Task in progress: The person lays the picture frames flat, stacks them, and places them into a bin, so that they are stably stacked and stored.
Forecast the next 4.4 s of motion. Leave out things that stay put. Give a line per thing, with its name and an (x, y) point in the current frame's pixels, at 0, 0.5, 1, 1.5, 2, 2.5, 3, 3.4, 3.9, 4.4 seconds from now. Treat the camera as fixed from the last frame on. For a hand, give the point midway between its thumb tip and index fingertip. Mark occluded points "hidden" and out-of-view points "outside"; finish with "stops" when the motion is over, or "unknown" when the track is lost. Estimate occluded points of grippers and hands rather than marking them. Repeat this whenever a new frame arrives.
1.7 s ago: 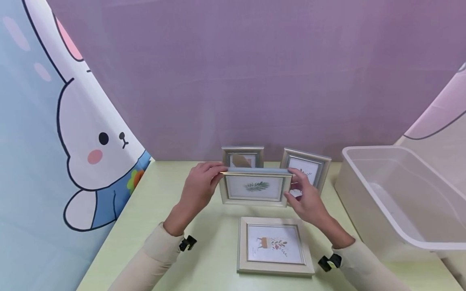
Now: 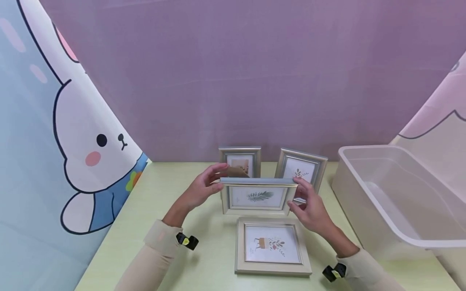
picture frame with green fern print: (258, 196) (260, 195) (263, 201) (269, 215) (272, 227) (273, 233) (273, 237) stops
left hand: (225, 174) (227, 179) (230, 183) (237, 192) (240, 202) (241, 209) (242, 213) (241, 214) (239, 211) (226, 191)
right hand: (290, 192) (293, 193) (296, 193) (299, 200) (299, 208) (297, 213) (295, 219) (294, 221) (297, 213) (293, 191)

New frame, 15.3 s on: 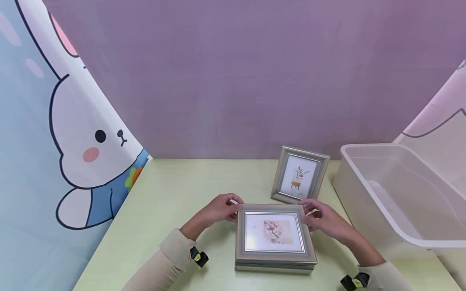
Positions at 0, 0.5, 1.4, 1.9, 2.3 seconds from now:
left hand: (241, 207) (241, 208) (246, 186) (262, 170) (271, 165)
right hand: (299, 211) (299, 213) (301, 191) (297, 164) (294, 145)

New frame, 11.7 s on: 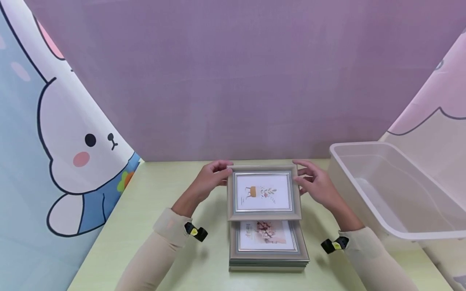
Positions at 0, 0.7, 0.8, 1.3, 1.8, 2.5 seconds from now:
picture frame with deer print: hidden (265, 213) (265, 216) (267, 224) stops

